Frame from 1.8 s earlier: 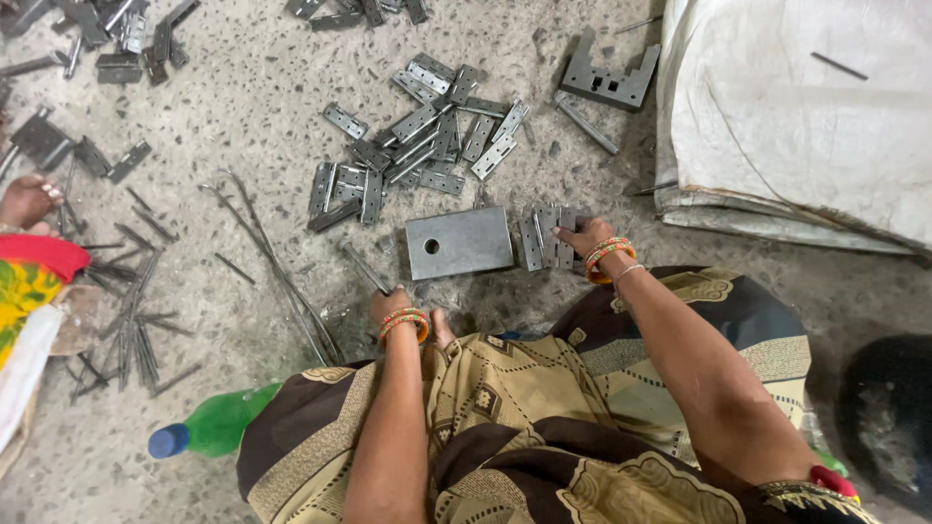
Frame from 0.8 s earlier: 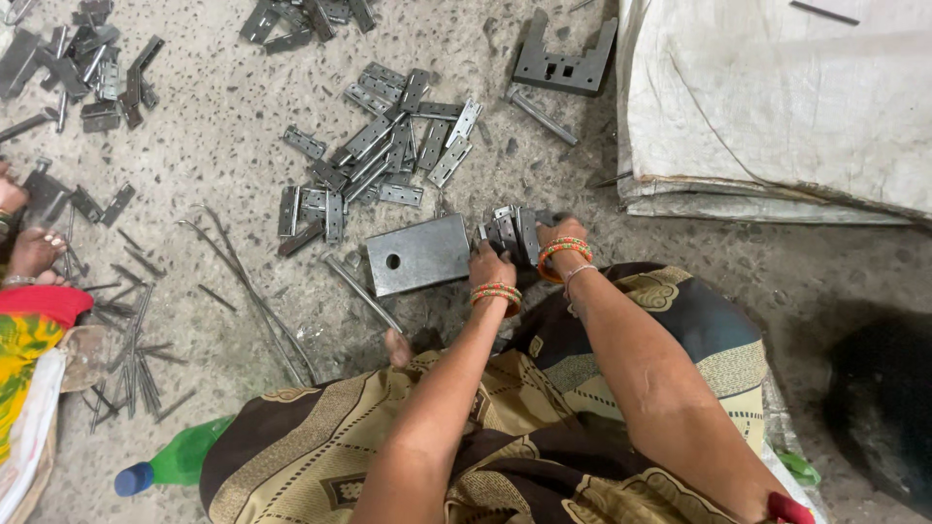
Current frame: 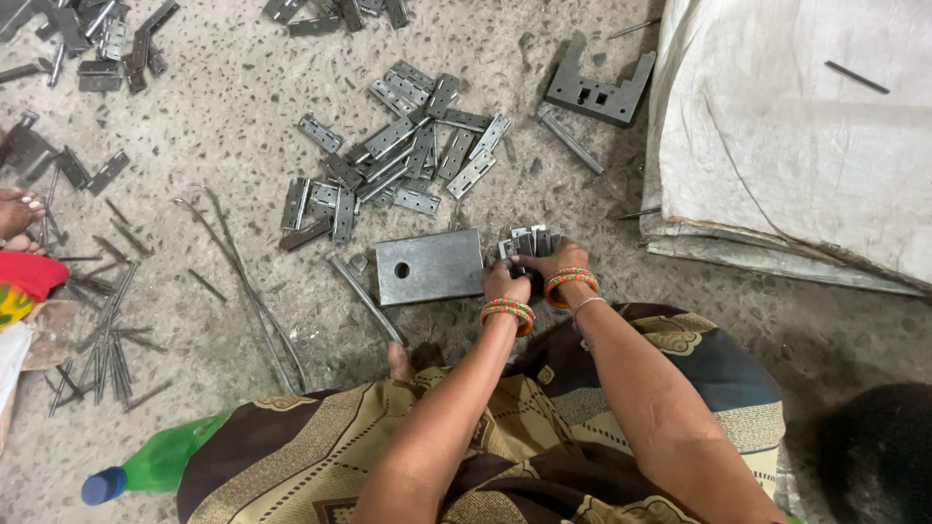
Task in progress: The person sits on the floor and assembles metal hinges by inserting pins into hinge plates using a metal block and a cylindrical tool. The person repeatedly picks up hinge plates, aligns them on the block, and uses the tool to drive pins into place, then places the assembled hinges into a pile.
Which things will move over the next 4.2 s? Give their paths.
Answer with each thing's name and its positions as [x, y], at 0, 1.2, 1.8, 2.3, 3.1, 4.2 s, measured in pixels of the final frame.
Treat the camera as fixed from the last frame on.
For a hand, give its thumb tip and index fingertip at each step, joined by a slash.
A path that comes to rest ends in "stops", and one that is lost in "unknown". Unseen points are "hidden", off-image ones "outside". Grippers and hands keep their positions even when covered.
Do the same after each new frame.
long steel bolt tool: [367, 300] [367, 300] [367, 300] [367, 300] [367, 300] [425, 248]
stack of metal hinges: [527, 250] [483, 237] [457, 256] [466, 252] [462, 244] [457, 247]
left hand: [528, 274]/[510, 254] [480, 248]/[462, 230] [454, 265]/[443, 237] [460, 262]/[453, 239] [377, 291]/[366, 291] [416, 272]/[409, 255]
right hand: [509, 257]/[561, 247] [473, 240]/[476, 218] [452, 271]/[451, 238] [459, 267]/[453, 240] [447, 255]/[450, 228] [445, 264]/[446, 233]

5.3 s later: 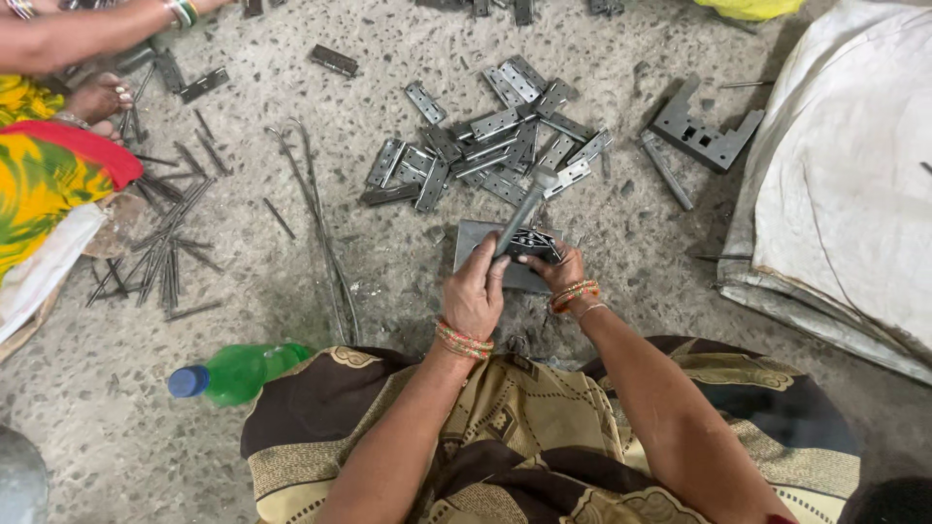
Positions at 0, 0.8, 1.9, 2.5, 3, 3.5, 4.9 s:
long steel bolt tool: [523, 214] [552, 256] [518, 240] [524, 242] [542, 251] [557, 247] [522, 244]
left hand: [504, 257]/[499, 237] [530, 284]/[526, 269] [499, 272]/[493, 253] [506, 274]/[500, 255] [522, 283]/[518, 266] [529, 280]/[525, 254] [505, 268]/[499, 251]

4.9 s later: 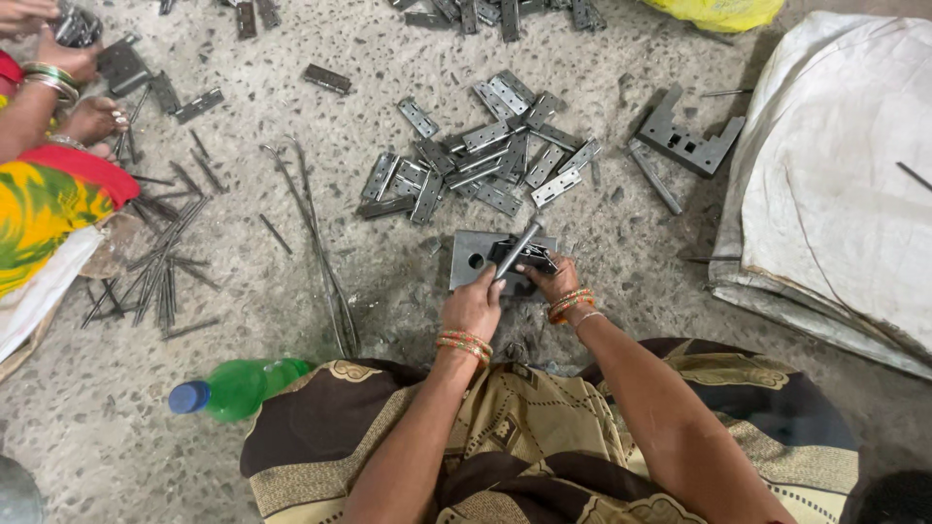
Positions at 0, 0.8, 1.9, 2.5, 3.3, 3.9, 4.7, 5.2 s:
long steel bolt tool: [515, 252] [569, 249] [499, 236] [394, 244] [421, 264] stops
stack of metal hinges: [527, 256] [519, 255] [527, 255] [529, 245] [541, 255] [557, 274] [604, 357] outside
left hand: [500, 276]/[494, 260] [534, 289]/[532, 261] [482, 267]/[478, 244] [413, 254]/[408, 250] [531, 263]/[520, 235] [550, 273]/[522, 265] [510, 319]/[529, 312] [456, 278]/[475, 285]
right hand: [514, 264]/[522, 253] [522, 265]/[524, 264] [514, 266]/[520, 255] [519, 255]/[526, 247] [535, 266]/[541, 261] [558, 269]/[559, 262] [625, 361]/[613, 345] outside

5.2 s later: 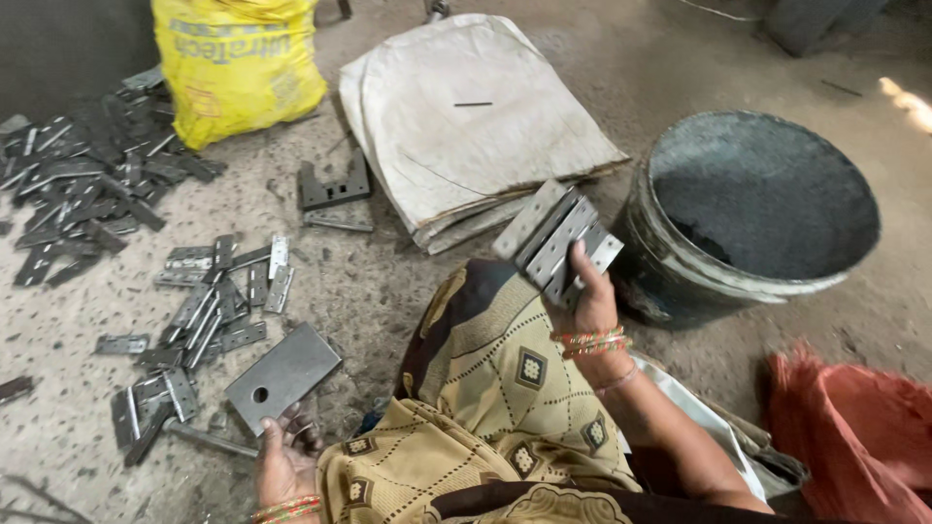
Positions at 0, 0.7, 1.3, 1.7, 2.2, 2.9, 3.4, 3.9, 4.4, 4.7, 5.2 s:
left hand: [265, 422]/[294, 410] [258, 424]/[285, 415] outside/[200, 497] outside [88, 414]/[150, 390] [128, 470]/[165, 461] [74, 476]/[120, 459] [63, 520]/[116, 504] outside [223, 463]/[247, 462] [255, 458]/[249, 469]
right hand: [582, 248]/[570, 233] [463, 285]/[443, 275] [398, 264]/[392, 260] [390, 274]/[380, 269] [404, 270]/[393, 264] [377, 250]/[366, 250] [319, 305]/[310, 302] [342, 444]/[326, 447] [308, 373]/[293, 366] [315, 290]/[305, 284] [339, 314]/[331, 312]

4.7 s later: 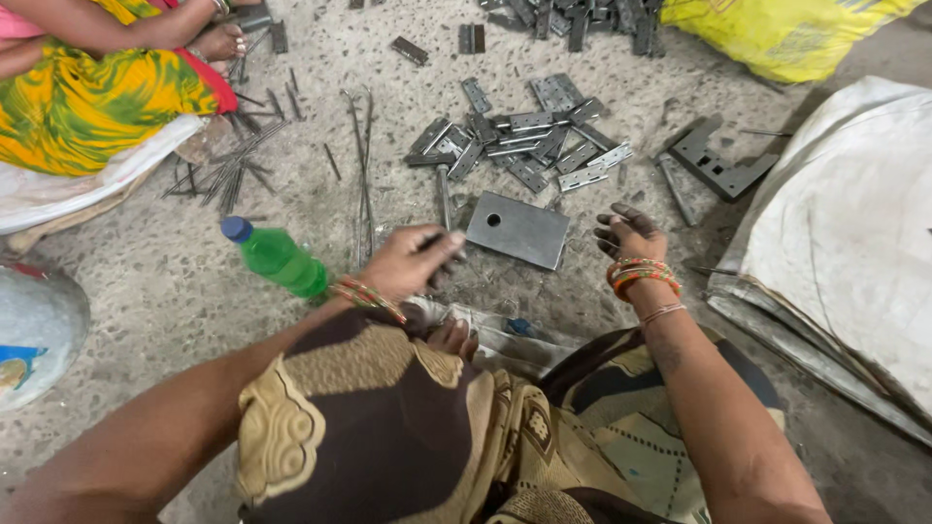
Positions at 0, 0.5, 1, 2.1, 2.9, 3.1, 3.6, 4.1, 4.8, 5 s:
single metal hinge: [454, 141] [454, 141] [451, 144] [426, 195] [517, 192] [525, 164] [518, 156] [524, 189] [532, 171] [519, 203]
left hand: [454, 242]/[457, 257] [443, 249]/[432, 249] [470, 184]/[462, 161] [425, 217]/[412, 222] [507, 226]/[500, 220] [513, 211]/[503, 201] [512, 202]/[502, 190] [517, 232]/[510, 216] [524, 216]/[512, 206] [510, 236]/[503, 226]
right hand: [610, 218]/[609, 206] [592, 250]/[589, 242] [575, 273]/[569, 266] [568, 270]/[564, 263] [571, 266]/[566, 260] [570, 262]/[565, 256] [568, 260]/[564, 252] [572, 255]/[571, 248] stops

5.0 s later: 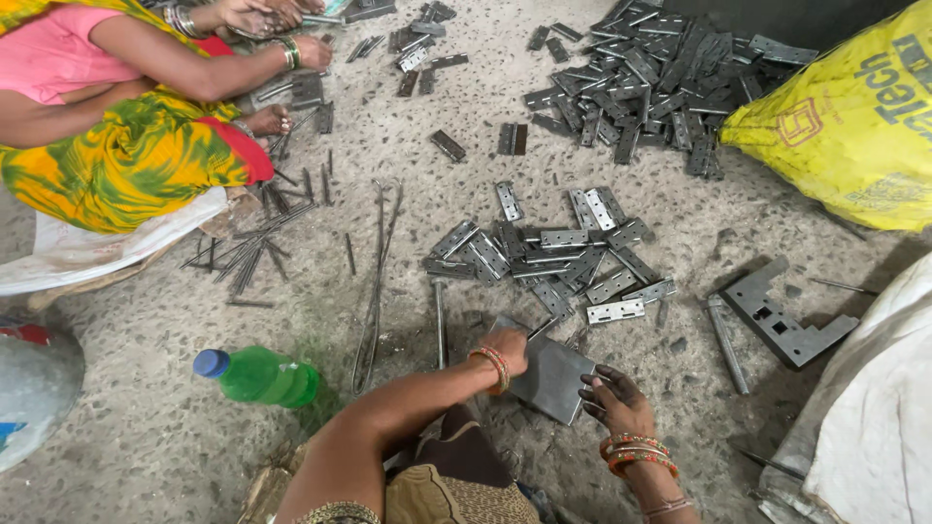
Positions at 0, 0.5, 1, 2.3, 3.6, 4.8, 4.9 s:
long steel bolt tool: [440, 325] [440, 325] [440, 325] [440, 325] [440, 325] [540, 367] [534, 375]
single metal hinge: [542, 329] [594, 381] [604, 389] [591, 398] [562, 385] [570, 379] [572, 382]
left hand: [531, 347]/[525, 334] [592, 395]/[571, 383] [590, 388]/[576, 388] [557, 412]/[562, 393] [452, 372]/[425, 343] [510, 404]/[492, 399] [506, 402]/[490, 396]
right hand: [598, 381]/[597, 369] [612, 370]/[618, 359] [624, 371]/[619, 362] [582, 404]/[580, 386] [568, 408]/[582, 397] stops

